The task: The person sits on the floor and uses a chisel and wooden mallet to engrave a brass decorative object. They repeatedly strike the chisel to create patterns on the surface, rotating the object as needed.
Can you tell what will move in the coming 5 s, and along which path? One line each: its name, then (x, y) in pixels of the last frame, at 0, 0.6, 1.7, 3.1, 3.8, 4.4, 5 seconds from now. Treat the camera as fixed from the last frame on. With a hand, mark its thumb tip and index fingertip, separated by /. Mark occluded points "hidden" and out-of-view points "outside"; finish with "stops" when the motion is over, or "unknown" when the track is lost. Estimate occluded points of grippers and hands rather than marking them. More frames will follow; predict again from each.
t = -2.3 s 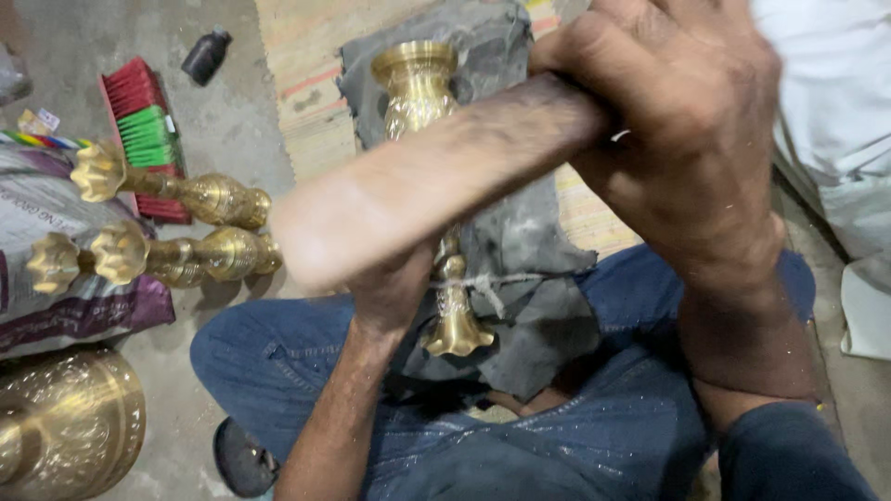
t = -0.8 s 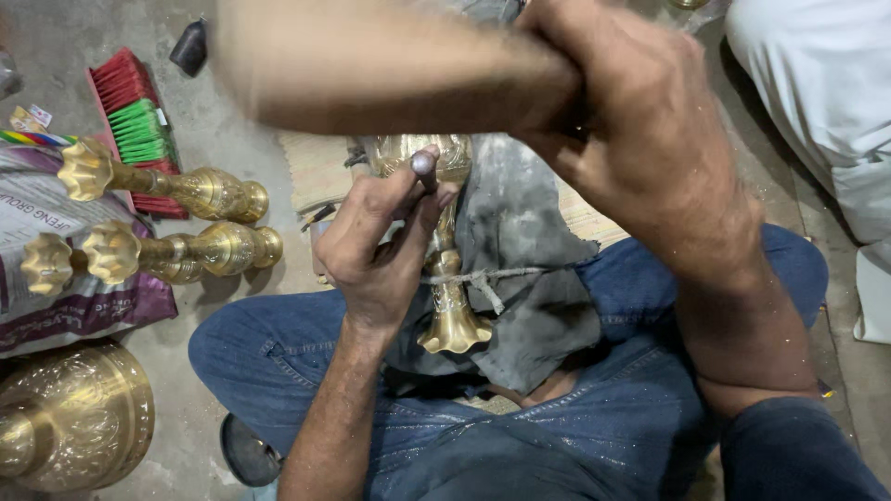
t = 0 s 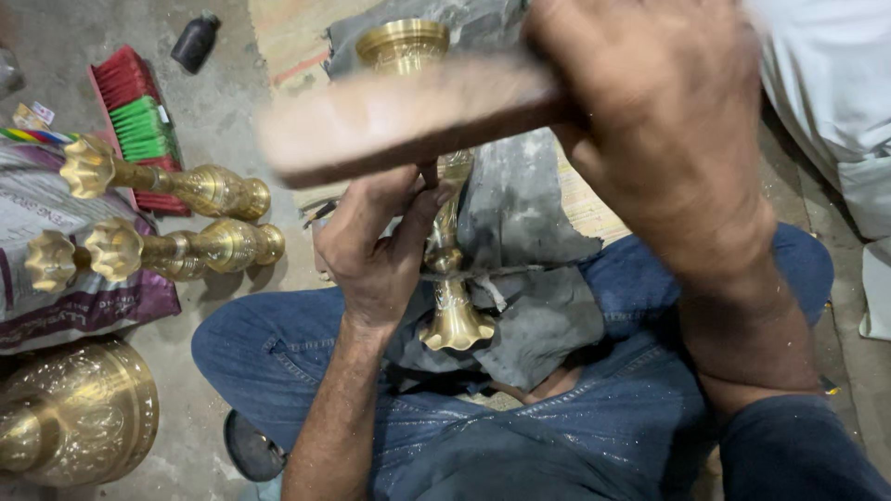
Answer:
wooden mallet: (432, 111) (428, 64) (457, 114) (485, 35) (446, 67) (493, 43) (438, 96)
metal chisel: (429, 173) (428, 161) hidden (424, 155) (425, 153) (429, 150) (434, 157)
left hand: (444, 192)/(416, 161) (441, 194)/(420, 160) (435, 199)/(425, 186) (432, 186)/(412, 152) (437, 186)/(414, 153) (436, 186)/(418, 149) (436, 188)/(421, 146)
right hand: (553, 71)/(544, 29) (571, 92)/(579, 60) (556, 104)/(578, 43) (541, 88)/(556, 51) (577, 81)/(564, 42) (550, 84)/(544, 36) (552, 92)/(558, 47)

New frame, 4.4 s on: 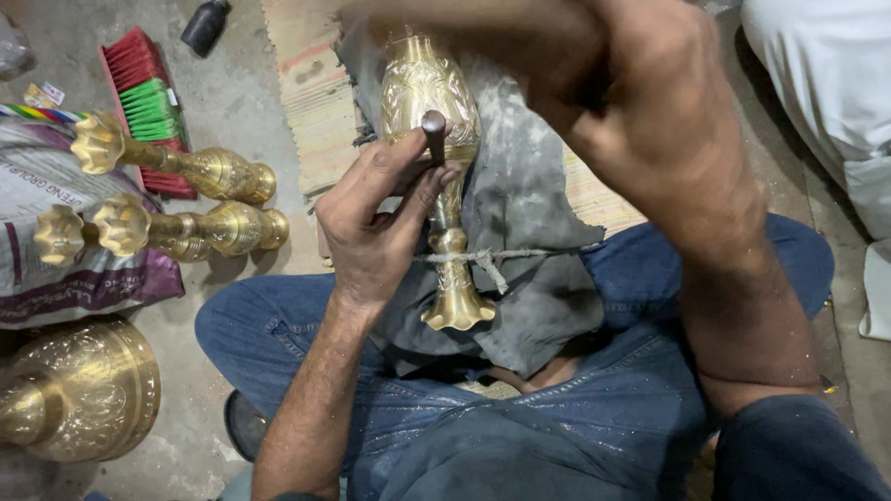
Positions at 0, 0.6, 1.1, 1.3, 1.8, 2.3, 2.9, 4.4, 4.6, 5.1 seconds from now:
wooden mallet: (501, 28) (446, 81) (508, 27) (440, 39) (445, 49) (472, 44) (458, 86) (546, 29) (509, 73) (516, 72)
metal chisel: (434, 136) (440, 143) (440, 139) (441, 140) (437, 143) (451, 134) (457, 144) (392, 111) (461, 139) (467, 139)
left hand: (440, 173)/(424, 134) (440, 175)/(427, 131) (446, 177)/(433, 132) (444, 176)/(433, 135) (440, 178)/(428, 140) (452, 176)/(439, 132) (452, 177)/(437, 136) (427, 147)/(414, 105) (459, 169)/(449, 128) (464, 174)/(461, 128)
right hand: (557, 70)/(552, 21) (559, 80)/(566, 33) (568, 78)/(549, 11) (570, 69)/(555, 16) (576, 80)/(567, 40) (553, 76)/(572, 12) (569, 74)/(571, 26) (610, 65)/(627, 20) (576, 91)/(582, 47) (616, 73)/(607, 40)

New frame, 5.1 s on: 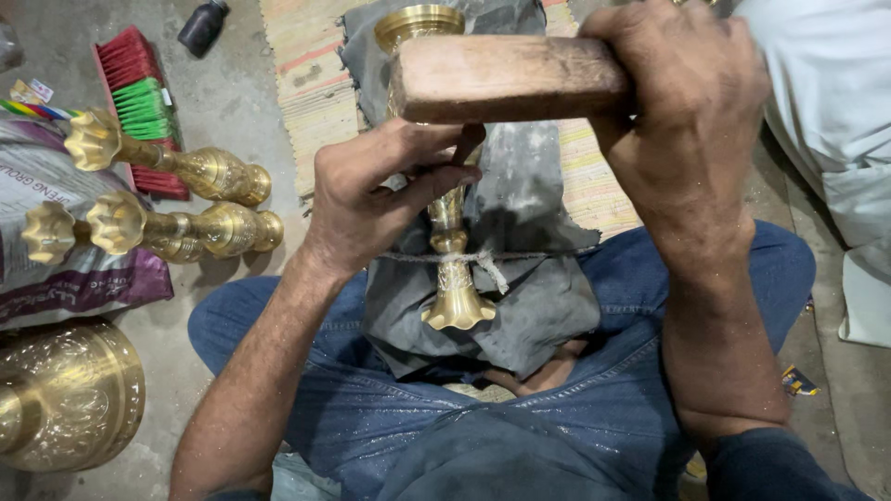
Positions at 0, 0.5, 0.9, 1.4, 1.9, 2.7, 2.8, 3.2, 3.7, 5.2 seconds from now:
wooden mallet: (515, 79) (630, 45) (548, 80) (624, 50) (506, 101) (550, 102) (572, 117) (541, 106) (520, 130) (495, 28)
left hand: (463, 178)/(461, 132) (466, 178)/(464, 135) (465, 180)/(460, 137) (463, 178)/(463, 131) (464, 177)/(461, 138) (468, 176)/(466, 134) (472, 175)/(472, 127) (471, 180)/(468, 137) (458, 187)/(455, 153) (431, 199)/(415, 162)
right hand: (611, 83)/(603, 51) (598, 86)/(611, 51) (602, 78)/(615, 44) (616, 98)/(612, 69) (588, 91)/(610, 54) (592, 68)/(612, 68) (578, 55)/(602, 58) (603, 70)/(618, 53) (630, 100)/(632, 75) (478, 112)/(519, 1)

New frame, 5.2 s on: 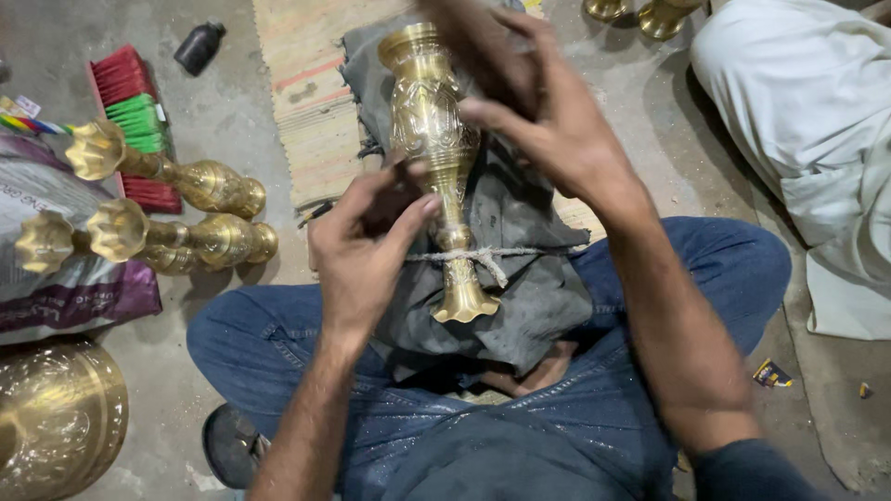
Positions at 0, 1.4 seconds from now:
wooden mallet: (484, 49) (564, 149)
left hand: (428, 206)/(411, 172) (493, 211)/(499, 171)
right hand: (470, 125)/(506, 25) (560, 101)/(585, 101)

